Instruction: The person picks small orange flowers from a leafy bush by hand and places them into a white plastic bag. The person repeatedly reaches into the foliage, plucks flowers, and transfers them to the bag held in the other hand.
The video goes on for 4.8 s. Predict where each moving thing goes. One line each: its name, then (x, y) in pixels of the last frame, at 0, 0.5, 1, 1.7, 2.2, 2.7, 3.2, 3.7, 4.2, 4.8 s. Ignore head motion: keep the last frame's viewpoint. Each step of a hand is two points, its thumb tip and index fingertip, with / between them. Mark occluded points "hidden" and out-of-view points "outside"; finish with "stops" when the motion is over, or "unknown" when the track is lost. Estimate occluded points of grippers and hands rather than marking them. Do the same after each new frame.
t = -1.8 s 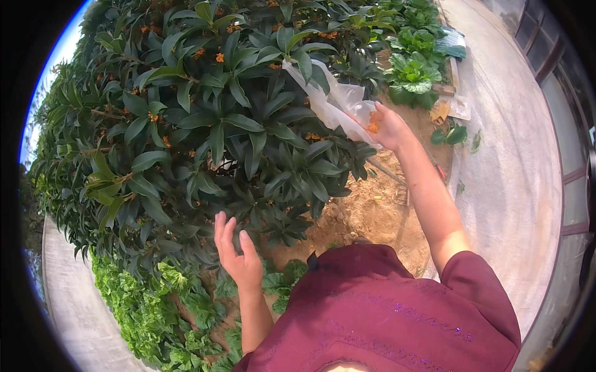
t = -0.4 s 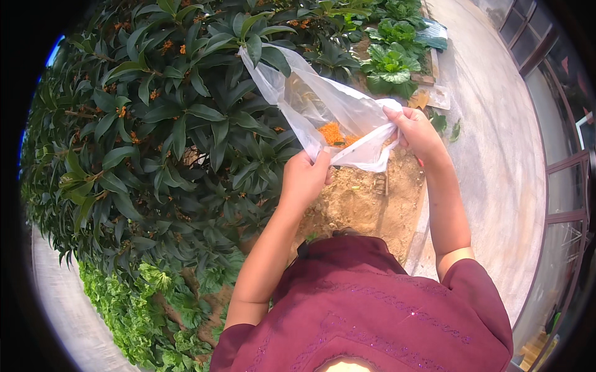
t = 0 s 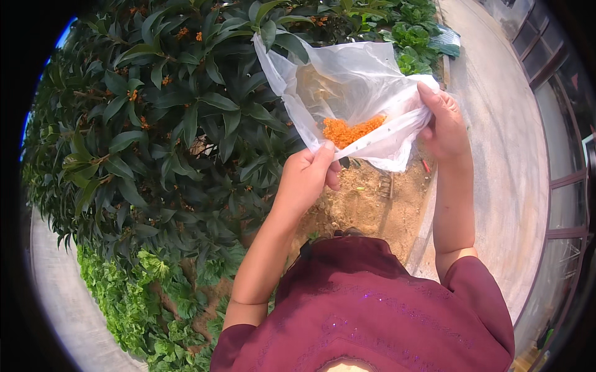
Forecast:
white plastic bag: (346, 104) (334, 133) (332, 139) (310, 145) stops
left hand: (332, 145)/(336, 168) (332, 171)/(333, 179) (333, 179)/(331, 182) (279, 230)/(283, 229) (253, 250)/(257, 247) (246, 259)/(251, 257) (229, 309)/(232, 305) (271, 358)/(271, 354) (289, 370)/(288, 365) (247, 366)/(248, 362)
right hand: (418, 86)/(410, 105) (389, 151)/(391, 167) (396, 126)/(382, 108) (258, 224)/(251, 216) (253, 104)/(249, 110) (236, 123)/(235, 128) (268, 201)/(268, 209) (262, 216)/(263, 220) (272, 209)/(270, 214) (237, 256)/(235, 259)

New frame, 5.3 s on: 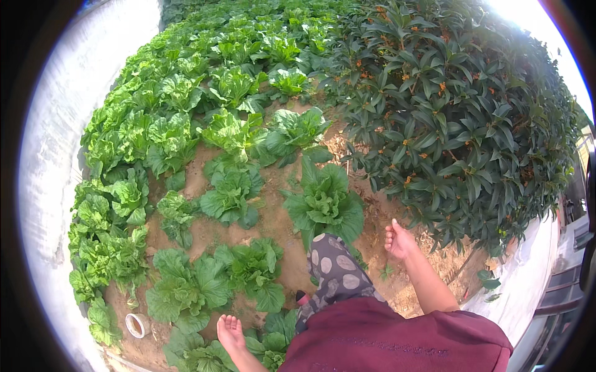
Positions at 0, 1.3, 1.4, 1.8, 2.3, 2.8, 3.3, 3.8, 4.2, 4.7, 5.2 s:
leafy flowering branch: hidden hidden hidden (348, 68) (342, 82) (348, 106) (348, 68) (363, 90) (360, 94) stops
left hand: (219, 319)/(223, 316) (344, 86)/(347, 86) (360, 75)/(365, 73) (342, 71)/(347, 61) (333, 89)/(338, 84) (326, 117)/(333, 113) (347, 78)/(347, 77) (352, 96)/(355, 93) (355, 101)/(364, 92) (353, 105)/(358, 103) (353, 104)/(357, 101)
right hand: (393, 222)/(387, 228) (368, 98)/(364, 97) (372, 88)/(370, 87) (366, 84)/(366, 85) (367, 96)/(363, 94) (378, 95)/(372, 93) (383, 80)/(381, 79) (387, 112)/(384, 111) (372, 108)/(371, 106) (374, 107)/(371, 104) (377, 106)/(371, 111)

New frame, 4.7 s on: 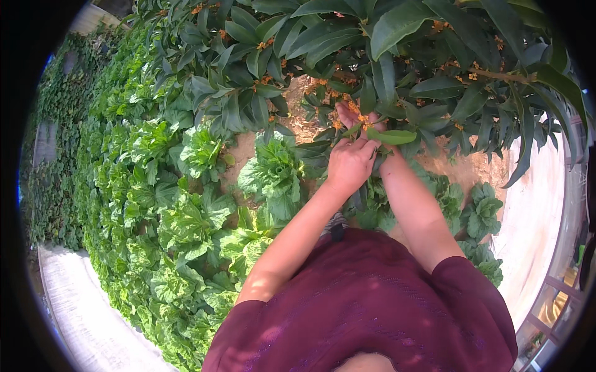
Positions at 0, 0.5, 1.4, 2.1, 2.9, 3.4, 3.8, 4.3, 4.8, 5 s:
leafy flowering branch: (359, 128) (357, 130) (363, 130) (358, 131) (351, 123) (357, 126) (363, 124) (375, 112) (372, 116) (366, 115)
left hand: (371, 153)/(375, 144) (374, 154)/(376, 146) (374, 153)/(376, 145) (368, 150)/(367, 142) (348, 129)/(347, 118) (367, 148)/(369, 141) (374, 146)/(377, 138) (392, 137)/(395, 125) (387, 139)/(389, 128) (382, 138)/(384, 126)
right hand: (365, 105)/(348, 102) (361, 98)/(363, 112) (371, 109)/(362, 111) (368, 109)/(354, 108) (358, 101)/(346, 101) (372, 112)/(360, 113) (372, 116)/(363, 113) (361, 108)/(345, 104) (353, 120)/(346, 121) (348, 130)/(340, 126)

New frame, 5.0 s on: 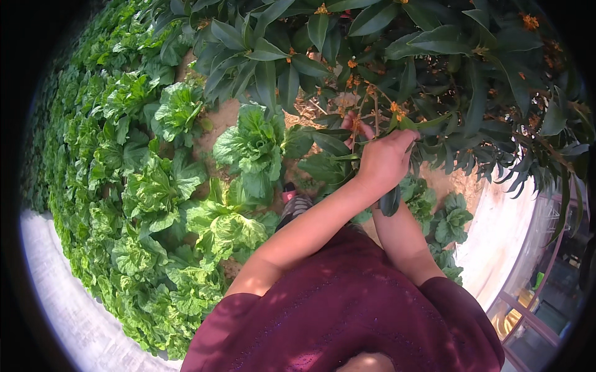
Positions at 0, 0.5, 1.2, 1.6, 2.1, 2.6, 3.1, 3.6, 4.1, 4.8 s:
leafy flowering branch: (397, 119) (393, 114) (387, 112) (388, 114) (380, 109) (380, 110) (379, 113) (387, 118) (376, 113) (371, 115)
left hand: (407, 147)/(413, 137) (404, 142)/(409, 131) (405, 146)/(410, 134) (400, 150)/(405, 139) (397, 143)/(401, 133) (395, 145)/(399, 136) (390, 153)/(395, 141) (397, 156)/(403, 146) (388, 151)/(392, 143) (384, 155)/(389, 147)
right hand: (363, 124)/(355, 118) (367, 111)/(354, 109) (376, 93)/(366, 88) (379, 93)/(373, 85) (364, 108)/(360, 113) (365, 90)/(359, 85) (354, 66)/(347, 66) (352, 74)/(345, 73) (350, 84)/(342, 82) (346, 84)/(339, 84)

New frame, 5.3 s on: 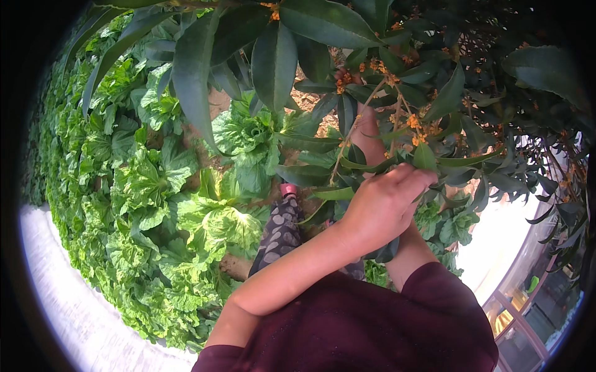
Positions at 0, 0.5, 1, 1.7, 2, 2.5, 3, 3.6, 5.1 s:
leafy flowering branch: (418, 138) (415, 139) (405, 132) (426, 128) (449, 124) (440, 165) (440, 165) (440, 165) hidden
left hand: (417, 189)/(427, 180) (418, 195)/(432, 180) (412, 195)/(431, 174) (432, 200)/(445, 175) (455, 204)/(458, 163) (235, 211)/(241, 201) (409, 192)/(395, 177) (441, 124)/(424, 90) (360, 64)/(347, 59)
right hand: (357, 76)/(346, 73) (363, 95)/(350, 91) (397, 76)/(388, 73) (375, 77)/(367, 75) (300, 103)/(293, 112) (392, 208)/(385, 213) (421, 208)/(413, 213) (430, 203)/(420, 201) (420, 50)/(401, 41)

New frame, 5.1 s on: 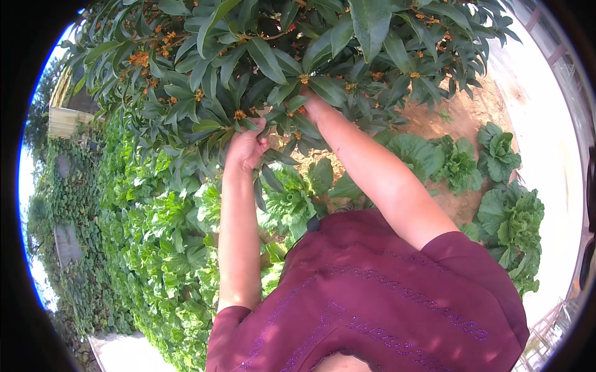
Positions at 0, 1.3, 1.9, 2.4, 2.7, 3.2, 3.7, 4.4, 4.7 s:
handful of small orange flowers: hidden hidden (318, 89) (317, 102) (317, 109) (317, 121) (319, 135) (322, 156) (360, 179)
left hand: (262, 118)/(259, 120) (252, 96)/(256, 92) (241, 96)/(243, 96) (261, 106)/(260, 105) (266, 110)/(265, 106) (235, 96)/(234, 102) (240, 104)/(242, 109) (253, 101)/(254, 100) (277, 106)/(273, 106)
right hand: (296, 78)/(287, 83) (314, 85)/(309, 86) (315, 70)/(311, 75) (308, 65)/(301, 68) (312, 76)/(306, 84) (314, 107)/(309, 108) (308, 82)/(303, 87) (319, 142)/(316, 149) (354, 165)/(348, 168)

